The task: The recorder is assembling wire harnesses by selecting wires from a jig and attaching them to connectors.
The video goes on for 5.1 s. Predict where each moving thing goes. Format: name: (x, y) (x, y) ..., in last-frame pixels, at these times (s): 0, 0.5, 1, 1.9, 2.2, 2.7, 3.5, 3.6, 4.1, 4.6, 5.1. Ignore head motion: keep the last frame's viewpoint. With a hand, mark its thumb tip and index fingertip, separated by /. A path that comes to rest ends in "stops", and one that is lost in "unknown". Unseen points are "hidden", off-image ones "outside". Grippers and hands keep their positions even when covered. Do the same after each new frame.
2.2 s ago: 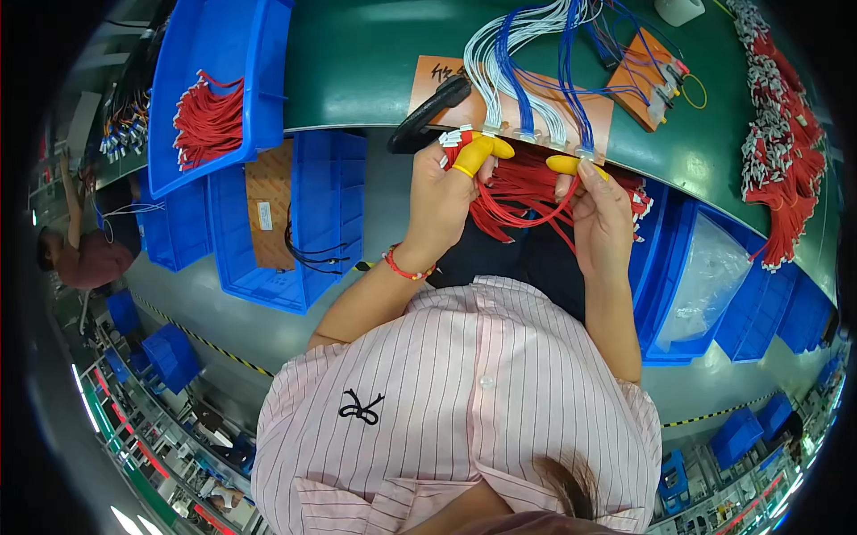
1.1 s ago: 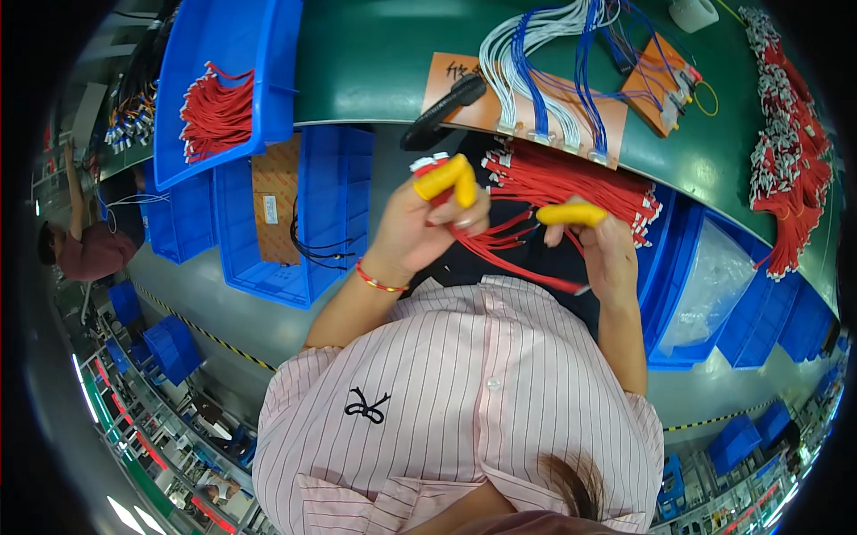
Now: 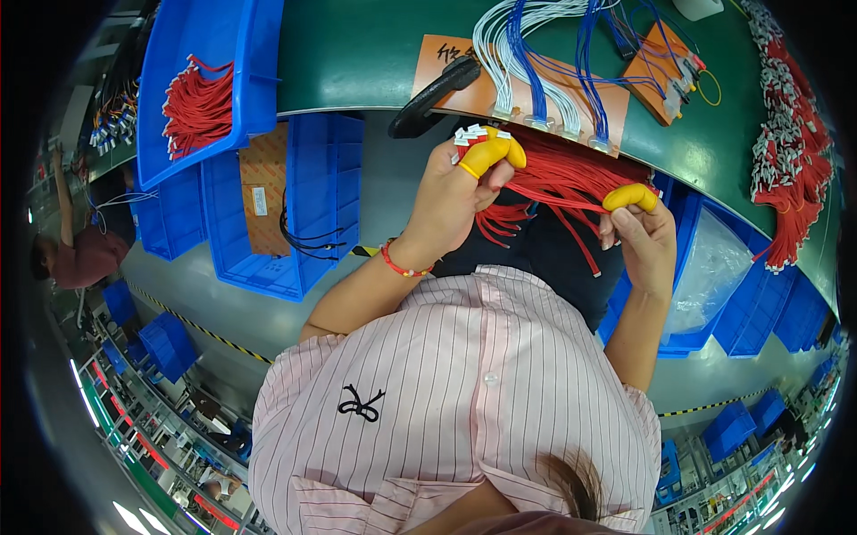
small bunch of red wires with white connectors: (477, 198) (469, 185) (459, 189) (459, 192) (471, 185) (475, 188) (456, 221) (471, 226) (492, 217) (475, 197) (473, 185)
red wire with white connectors: (556, 199) (543, 202) (531, 214) (537, 225) (538, 224) (541, 221) hidden hidden hidden hidden hidden
red wire with white connectors: hidden hidden hidden hidden hidden hidden (566, 180) (568, 184) (574, 193) (566, 212) (542, 250)
left hand: (495, 142)/(515, 158) (486, 131)/(505, 141) (468, 131)/(505, 138) (467, 138)/(505, 148) (483, 122)/(518, 134) (498, 136)/(518, 158) (478, 173)/(492, 158) (501, 180)/(511, 154) (519, 177)/(534, 164) (487, 142)/(514, 151) (487, 134)/(510, 138)
right hand: (616, 213)/(607, 201) (627, 190)/(602, 171) (601, 163)/(573, 154) (609, 160)/(577, 159) (609, 161)/(580, 154) (598, 161)/(564, 164) (547, 174)/(553, 166) (546, 180)/(553, 171) (546, 182)/(565, 174) (617, 221)/(618, 202) (619, 257)/(594, 236)

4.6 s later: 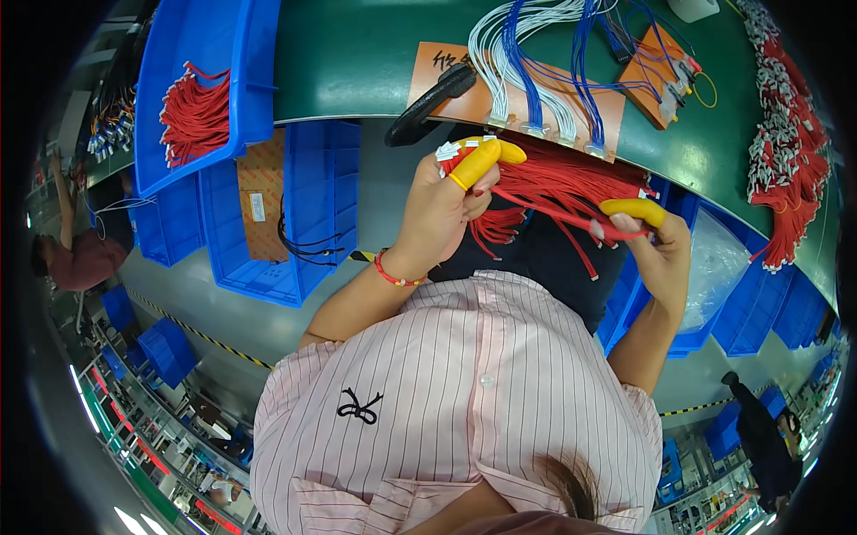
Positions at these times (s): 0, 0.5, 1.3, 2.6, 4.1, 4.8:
red wire with white connectors: (562, 217) (538, 255) (526, 225) (529, 226) (533, 224) (538, 224)
red wire with white connectors: hidden (628, 234) (613, 198) (641, 218) (617, 195) (619, 198)
left hand: (482, 149)/(510, 157) (482, 141)/(505, 144) (522, 186)/(531, 180) (489, 157)/(519, 172) (462, 143)/(495, 166) (480, 133)/(512, 147)
right hand: (614, 225)/(614, 205) (615, 261)/(590, 241) (586, 168)/(567, 162) (598, 211)/(584, 193) (604, 160)/(571, 174) (605, 176)/(577, 182)

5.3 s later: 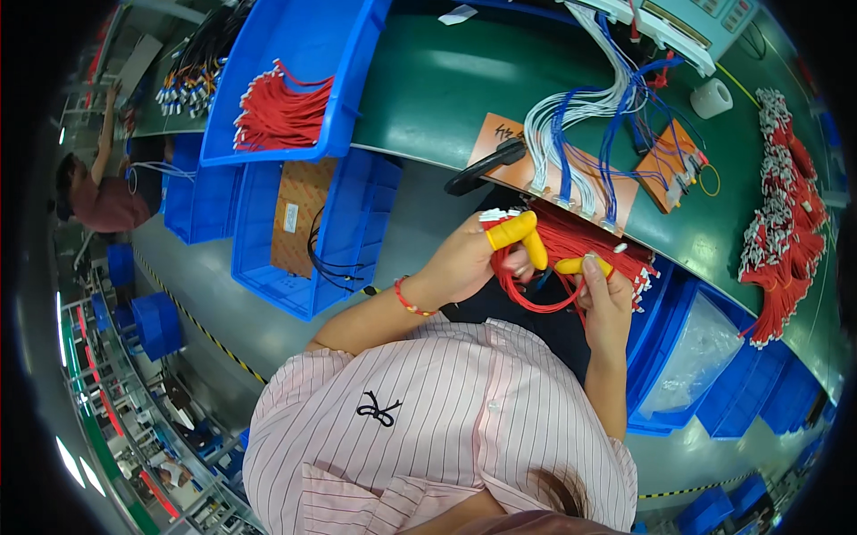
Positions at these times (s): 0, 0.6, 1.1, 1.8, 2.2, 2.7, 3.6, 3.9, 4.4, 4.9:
small bunch of red wires with white connectors: (502, 261) (173, 173) hidden hidden hidden hidden hidden hidden hidden hidden
small bunch of red wires with white connectors: hidden hidden (537, 260) (539, 259) (562, 281) (543, 280) (548, 289) (546, 283) (552, 278) (513, 339)
red wire with white connectors: (593, 305) (555, 342) (555, 342) (555, 342) (555, 342) (555, 342) (555, 342) (555, 342) hidden hidden
left hand: (517, 208)/(529, 244) (112, 198)/(128, 159) (319, 82)/(322, 59) (523, 209)/(547, 224) (522, 199)/(542, 221) (518, 194)/(542, 216) (510, 216)/(528, 218) (518, 202)/(540, 211) (529, 192)/(555, 215) (543, 289)/(543, 320)
right hand: (590, 257)/(571, 267) (535, 262)/(544, 248) (555, 258)/(549, 247) (570, 279)/(567, 266) (638, 289)/(624, 277) (604, 249)/(588, 237) (614, 240)/(595, 236) (617, 237)/(592, 233) (543, 317)/(549, 312) (586, 288)/(598, 290)

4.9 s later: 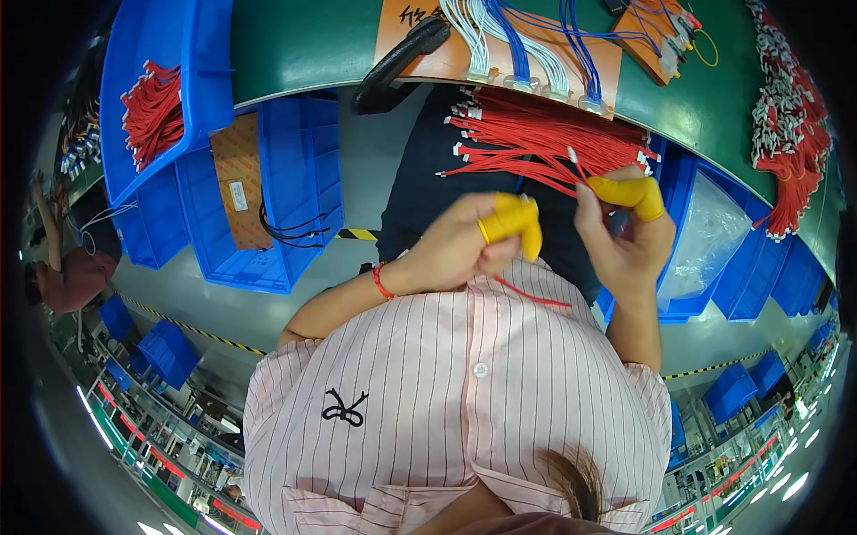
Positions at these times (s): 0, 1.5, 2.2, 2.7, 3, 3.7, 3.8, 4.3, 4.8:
small bunch of red wires with white connectors: (498, 274) (447, 151) (441, 171) (452, 157) (465, 153) (441, 188) (449, 194) (452, 167) (452, 164)
red wire with white connectors: (596, 198) (513, 194) (526, 198) (528, 192) (534, 189) hidden hidden hidden hidden
red wire with white connectors: hidden hidden hidden hidden hidden (543, 149) (528, 161) (542, 165) (525, 195)
left hand: (523, 204)/(531, 242) (464, 91)/(493, 113) (446, 121)/(481, 114) (462, 89)/(500, 102) (477, 85)/(509, 113) (460, 147)/(486, 143) (470, 142)/(497, 128) (469, 112)/(506, 116) (470, 113)/(495, 106)
right hand: (579, 192)/(596, 193) (578, 146)/(554, 135) (600, 124)/(573, 119) (566, 144)/(555, 136) (506, 145)/(517, 130) (535, 153)/(538, 140) (526, 154)/(526, 142) (639, 162)/(620, 146) (589, 139)/(569, 130)

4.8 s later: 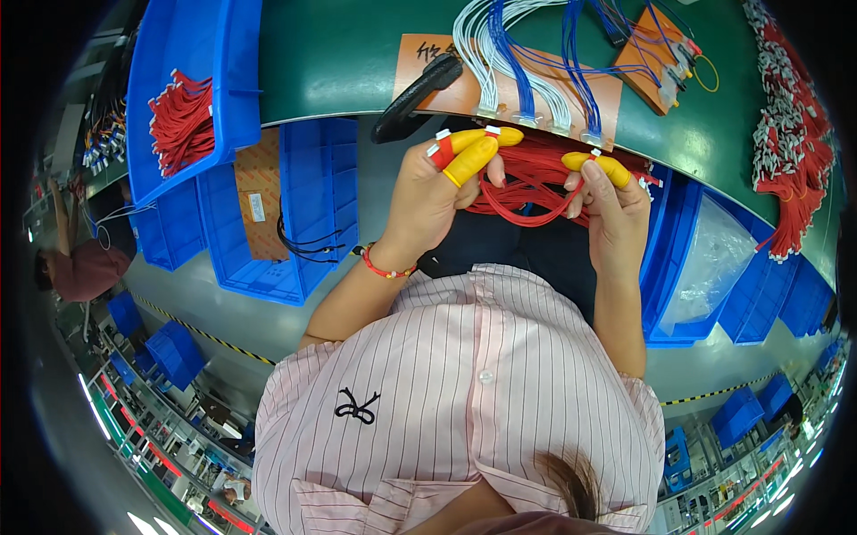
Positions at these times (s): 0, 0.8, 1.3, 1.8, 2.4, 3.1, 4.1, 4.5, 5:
small bunch of red wires with white connectors: (462, 191) (464, 192) (462, 202) (466, 192) (465, 180) (481, 202) (462, 216) (458, 197) (462, 193)
red wire with white connectors: (529, 222) (520, 219) (527, 234) (524, 224) (526, 223) (532, 248) hidden hidden hidden
red wire with white connectors: hidden hidden hidden hidden hidden hidden (539, 189) (541, 198) (522, 223)
left hand: (479, 144)/(503, 137) (480, 148)/(488, 145) (469, 135)/(498, 160) (473, 121)/(501, 145) (473, 119)/(506, 135) (488, 143)/(510, 164) (497, 175)/(515, 151) (470, 132)/(495, 146) (478, 125)/(503, 142)
right hand: (590, 168)/(572, 159) (594, 158)/(561, 151) (605, 153)/(567, 150) (596, 150)/(558, 150) (590, 164)/(556, 159) (581, 170)/(543, 188) (526, 192)/(536, 183) (605, 205)/(595, 190) (595, 193)/(579, 177)

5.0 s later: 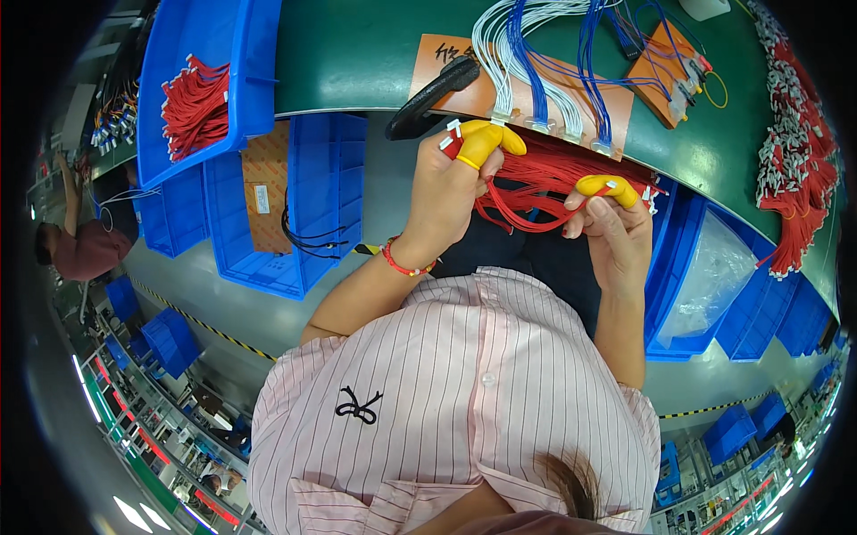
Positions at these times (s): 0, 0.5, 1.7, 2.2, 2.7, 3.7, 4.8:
large bundle of red wires with white connectors: (556, 171) (556, 171) (556, 171) (556, 171) (556, 171) (572, 194) (544, 193)
small bunch of red wires with white connectors: (471, 194) (465, 193) (458, 199) (468, 201) (479, 207) (468, 272) (437, 240)
red wire with white connectors: (529, 227) (534, 217) (536, 234) (541, 227) (520, 259) hidden hidden
left hand: (491, 128)/(514, 146) (482, 133)/(511, 135) (468, 145)/(501, 144) (480, 135)/(515, 140) (494, 155)/(513, 183) (493, 243)/(499, 254) (466, 202)/(481, 204)
right hand: (602, 202)/(587, 185) (606, 170)/(581, 163) (607, 162)/(584, 154) (604, 170)/(571, 164) (566, 211)/(549, 214) (540, 168)/(561, 155) (562, 224)/(539, 203)

